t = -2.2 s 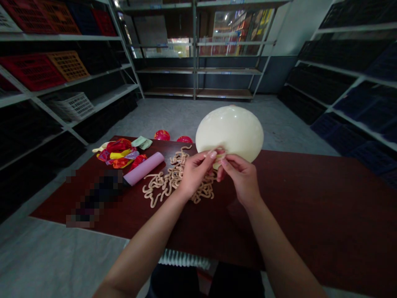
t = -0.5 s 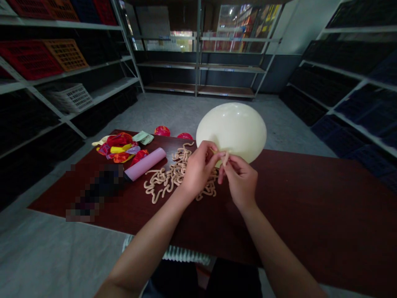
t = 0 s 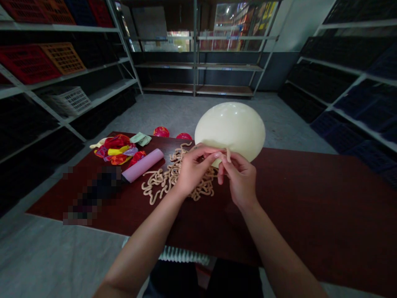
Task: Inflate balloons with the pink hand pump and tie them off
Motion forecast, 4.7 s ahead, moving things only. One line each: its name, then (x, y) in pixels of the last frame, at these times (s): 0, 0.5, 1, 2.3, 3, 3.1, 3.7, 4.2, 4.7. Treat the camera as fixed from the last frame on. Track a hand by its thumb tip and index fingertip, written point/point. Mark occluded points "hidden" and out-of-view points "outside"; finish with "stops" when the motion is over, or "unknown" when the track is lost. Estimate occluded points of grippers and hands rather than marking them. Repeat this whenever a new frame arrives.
cream balloon: (230, 131) (228, 128) (233, 128) (218, 129) (229, 95) (232, 95) (232, 117) stops
pink hand pump: (142, 166) (142, 166) (142, 166) (142, 166) (142, 166) (142, 166) (142, 166) (146, 164) (150, 168)
short beige string: (228, 155) (212, 155) (216, 153) (205, 147) (242, 58) (253, 55) hidden hidden hidden
left hand: (220, 154)/(223, 153) (206, 144)/(204, 156) (217, 151)/(211, 148) (202, 145)/(196, 144) (234, 123)/(234, 111) (239, 119)/(234, 114) (183, 144)/(181, 143) (138, 178)/(131, 164) (140, 180)/(142, 163)
right hand: (222, 157)/(218, 157) (217, 159)/(215, 162) (220, 158)/(218, 158) (220, 162)/(215, 162) (239, 151)/(229, 154) (239, 151)/(229, 154) (215, 163)/(211, 167) (191, 181)/(190, 181) (155, 176)/(146, 158)

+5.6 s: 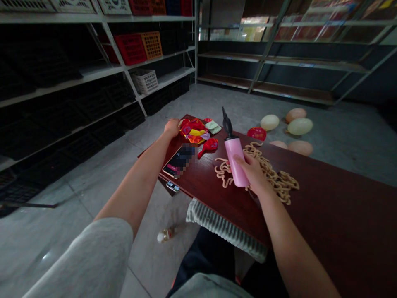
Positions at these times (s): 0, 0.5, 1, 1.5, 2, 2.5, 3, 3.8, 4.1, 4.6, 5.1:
pink hand pump: (236, 159) (237, 161) (281, 181) (319, 201) (299, 212) (303, 209) (300, 209) (303, 210) (305, 211) (306, 210) (306, 213)
cream balloon: (180, 118) (180, 115) (238, 121) (257, 135) (259, 132) (263, 134) (270, 136) (270, 144) (273, 144) (275, 144) (279, 144)
left hand: (181, 126)/(181, 125) (180, 114)/(181, 119) (237, 121)/(241, 118) (258, 137)/(262, 132) (263, 135)/(262, 131) (267, 138)/(268, 138) (278, 140)/(276, 140) (278, 142)/(282, 147) (283, 143)/(286, 143) (282, 142)/(293, 146) (295, 147)/(298, 155)
right hand: (234, 156)/(232, 158) (236, 158)/(233, 159) (290, 180)/(280, 178) (348, 198)/(305, 189) (318, 200)/(288, 203) (323, 199)/(293, 202) (322, 199)/(290, 200) (323, 197)/(294, 201) (323, 197)/(291, 202) (323, 196)/(287, 196) (326, 200)/(297, 204)

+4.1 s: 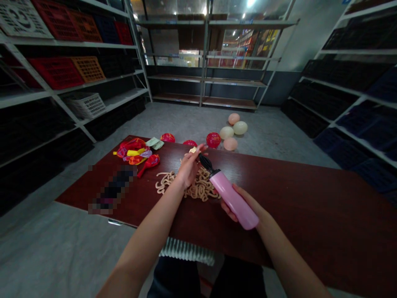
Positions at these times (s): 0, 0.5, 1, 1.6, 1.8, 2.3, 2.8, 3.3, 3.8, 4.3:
pink hand pump: (232, 199) (233, 198) (231, 201) (226, 201) (221, 200) (206, 174) (218, 173) (230, 171) (220, 173) (232, 167)
cream balloon: (194, 151) (195, 151) (195, 150) (192, 150) (178, 158) (163, 157) (147, 157) (147, 139) (169, 149) (151, 151)
left hand: (200, 148)/(204, 148) (199, 148)/(209, 149) (204, 150)/(212, 156) (198, 146)/(205, 148) (190, 143)/(202, 145) (176, 140)/(181, 151) (155, 137)/(166, 154) (169, 128)/(172, 146) (188, 142)/(192, 156) (170, 139)/(172, 151)
right hand: (231, 184)/(217, 196) (231, 183)/(215, 191) (231, 187)/(219, 196) (223, 189)/(217, 197) (215, 189)/(212, 195) (204, 182)/(208, 169) (218, 176)/(221, 166) (226, 173)/(230, 165) (217, 176)/(222, 166) (234, 168)/(237, 162)

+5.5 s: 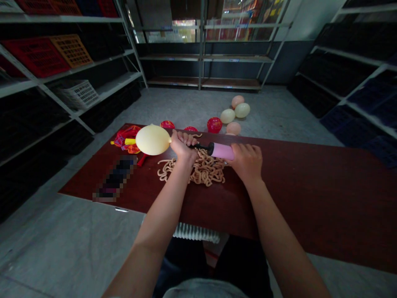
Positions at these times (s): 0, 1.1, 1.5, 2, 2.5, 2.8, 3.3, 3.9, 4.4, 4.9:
pink hand pump: (226, 152) (226, 158) (229, 154) (246, 151) (230, 157) (227, 156) (242, 153) (242, 153) (228, 157) (236, 152)
cream balloon: (153, 140) (162, 137) (157, 138) (140, 138) (157, 139) (159, 137) (144, 137) (144, 141) (161, 138) (148, 137)
left hand: (174, 127)/(181, 141) (187, 127)/(193, 146) (178, 128)/(187, 143) (164, 122)/(171, 139) (181, 126)/(189, 146) (185, 129)/(192, 145) (170, 126)/(175, 139) (167, 125)/(175, 142) (187, 129)/(195, 146) (172, 129)/(180, 142)
right hand: (228, 155)/(233, 150) (224, 161)/(231, 157) (229, 156)/(234, 152) (246, 152)/(250, 146) (228, 160)/(233, 156) (225, 159)/(230, 154) (243, 154)/(246, 148) (241, 155)/(245, 149) (225, 159)/(230, 155) (239, 154)/(241, 145)

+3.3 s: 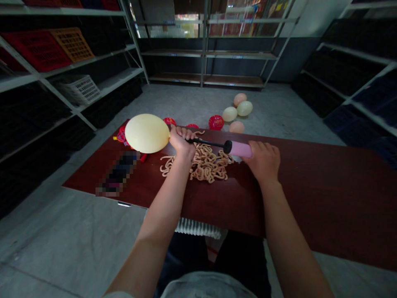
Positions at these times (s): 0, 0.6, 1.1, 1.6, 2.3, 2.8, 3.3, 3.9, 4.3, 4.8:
pink hand pump: (244, 151) (244, 150) (231, 155) (239, 149) (250, 152) (235, 155) (241, 152) (243, 154) (232, 158) (229, 155)
cream balloon: (147, 133) (147, 136) (164, 134) (150, 133) (140, 137) (161, 133) (154, 134) (131, 139) (153, 138) (152, 133)
left hand: (173, 123)/(178, 136) (170, 122)/(178, 138) (190, 126)/(198, 143) (175, 125)/(183, 138) (171, 120)/(181, 139) (191, 125)/(200, 145) (180, 126)/(186, 139) (162, 122)/(170, 138) (185, 125)/(192, 146) (184, 128)/(189, 142)
right hand: (245, 151)/(248, 146) (243, 153)/(247, 147) (228, 157)/(232, 153) (242, 152)/(244, 143) (246, 155)/(251, 151) (233, 158)/(236, 153) (244, 153)/(246, 146) (240, 157)/(245, 153) (228, 161)/(234, 158) (229, 156)/(233, 152)

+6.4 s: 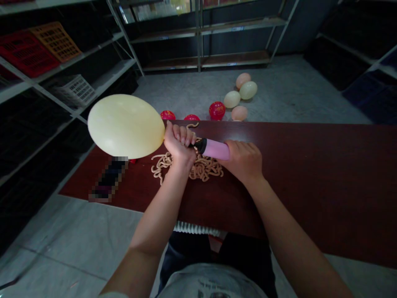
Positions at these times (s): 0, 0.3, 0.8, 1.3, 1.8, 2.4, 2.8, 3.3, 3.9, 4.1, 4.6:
pink hand pump: (221, 151) (235, 146) (247, 147) (230, 153) (230, 148) (250, 147) (248, 147) (232, 151) (240, 146) (250, 145) (247, 147)
cream balloon: (127, 126) (124, 138) (99, 140) (122, 138) (127, 133) (118, 145) (118, 147) (129, 139) (119, 139) (120, 142) (115, 144)
left hand: (167, 118)/(177, 140) (160, 121)/(169, 137) (142, 119)/(159, 140) (174, 122)/(186, 147) (171, 122)/(183, 144) (155, 124)/(163, 140) (158, 125)/(168, 141) (177, 123)/(191, 147) (160, 123)/(171, 141) (156, 122)/(167, 140) (156, 121)/(169, 143)
right hand: (219, 153)/(226, 147) (238, 147)/(241, 139) (245, 147)/(252, 139) (226, 153)/(233, 149) (233, 145)/(236, 141) (258, 142)/(258, 137) (250, 146)/(254, 139) (230, 152)/(233, 145) (245, 146)/(245, 137) (255, 143)/(255, 137) (246, 148)/(248, 141)

